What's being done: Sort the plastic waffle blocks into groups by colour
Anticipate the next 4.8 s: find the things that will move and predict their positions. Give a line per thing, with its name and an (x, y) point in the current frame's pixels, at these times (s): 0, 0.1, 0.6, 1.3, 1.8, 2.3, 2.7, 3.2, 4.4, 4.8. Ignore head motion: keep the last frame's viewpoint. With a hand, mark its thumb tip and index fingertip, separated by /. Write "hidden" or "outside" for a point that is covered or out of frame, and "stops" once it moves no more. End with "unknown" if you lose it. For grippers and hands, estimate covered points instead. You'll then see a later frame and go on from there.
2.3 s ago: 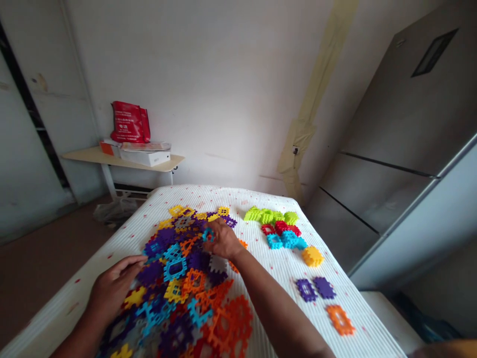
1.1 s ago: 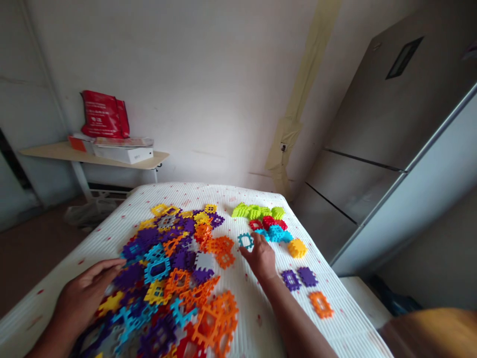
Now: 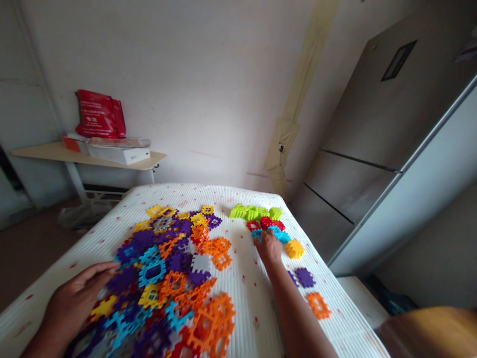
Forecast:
red square waffle block: hidden hidden hidden hidden (188, 351) (185, 351) (188, 333) (223, 268) (238, 252) (251, 222)
right hand: (259, 238)/(260, 238) (258, 237)/(260, 237) (239, 247)/(235, 250) (229, 265)/(219, 270) (215, 286)/(203, 292) outside (189, 339)/(180, 338) (225, 263)/(221, 257) (242, 256)/(245, 248) (253, 224)/(258, 221)

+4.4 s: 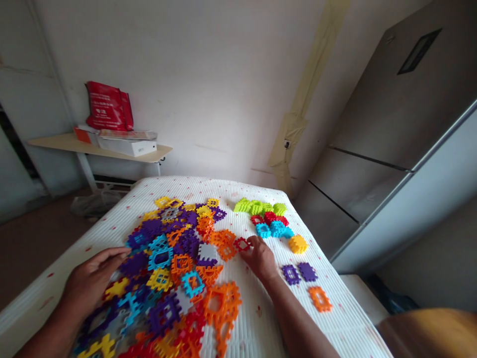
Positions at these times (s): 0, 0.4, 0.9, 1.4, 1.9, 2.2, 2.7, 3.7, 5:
red square waffle block: (241, 245) (256, 217) (254, 219) (255, 219) (256, 219) (256, 219) (256, 219) (256, 219) hidden
red square waffle block: (139, 351) (139, 351) (139, 351) (139, 351) (139, 351) outside outside (248, 247) (256, 217)
right hand: (245, 248)/(249, 241) (257, 219)/(262, 216) (257, 219)/(259, 218) (255, 220)/(258, 219) (204, 268)/(200, 269) outside outside/(138, 329) (245, 249)/(254, 245) (257, 219)/(259, 219)

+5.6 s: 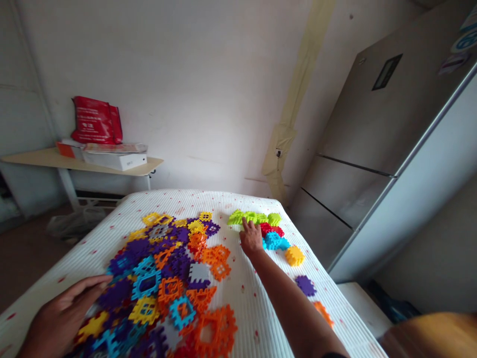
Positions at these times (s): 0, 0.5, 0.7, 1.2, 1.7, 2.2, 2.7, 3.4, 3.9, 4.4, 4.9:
red triangular waffle block: hidden hidden hidden hidden (187, 357) outside (202, 302) (220, 278) (229, 270) stops
purple square waffle block: (150, 348) (150, 348) (150, 348) (150, 348) (150, 348) (188, 303) (196, 321) stops
grey solid waffle block: (171, 333) (171, 333) (171, 333) (171, 333) (171, 333) (171, 333) (171, 333) (171, 333) (182, 332) (181, 339) (179, 346)
right hand: (243, 234)/(241, 235) (247, 232)/(245, 233) (248, 232)/(245, 233) (233, 241)/(229, 242) (175, 334)/(168, 319) outside/(182, 357) (209, 309)/(200, 308) (215, 283)/(213, 265) (187, 347)/(176, 320) unknown

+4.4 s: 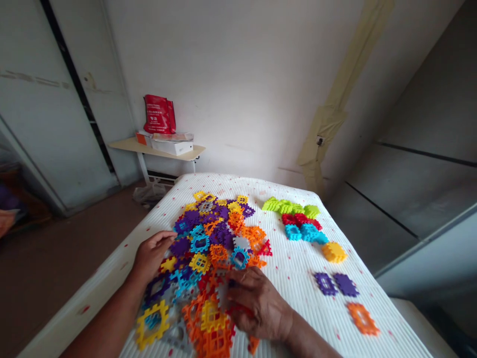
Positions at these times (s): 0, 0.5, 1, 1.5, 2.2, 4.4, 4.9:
red triangular waffle block: (265, 249) (266, 248) (271, 238) (265, 218) (265, 217) (273, 217) (273, 217)
left hand: (176, 236)/(177, 235) (176, 236)/(176, 236) (176, 236)/(177, 236) (175, 236)/(176, 236) (212, 222)/(213, 221) (270, 219)/(268, 213) unknown

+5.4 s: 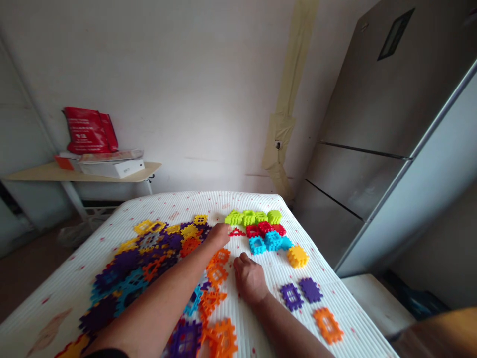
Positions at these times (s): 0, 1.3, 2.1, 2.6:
red square waffle block: hidden outside outside (196, 344)
grey solid waffle block: outside outside (167, 348) hidden
left hand: (234, 235)/(232, 228) outside/(141, 345) outside outside
right hand: (239, 266)/(236, 270) (192, 335)/(185, 328) outside (204, 320)/(202, 331)

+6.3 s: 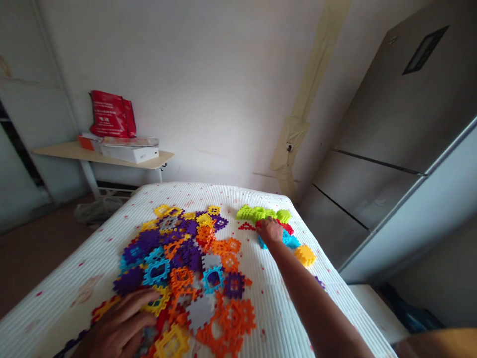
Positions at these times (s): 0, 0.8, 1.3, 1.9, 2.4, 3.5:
red square waffle block: hidden (182, 315) (182, 315) (182, 315) (181, 313) (263, 224)
light blue square waffle block: (213, 279) (211, 282) hidden hidden (225, 273) (225, 273)
purple square waffle block: (234, 284) hidden hidden (246, 279) (243, 282) (243, 282)
left hand: (147, 326)/(152, 325) (131, 325)/(145, 324) (142, 322)/(154, 309) (145, 320)/(136, 333) (144, 323)/(141, 335) unknown
right hand: (260, 225)/(262, 227) (218, 279)/(205, 279) unknown

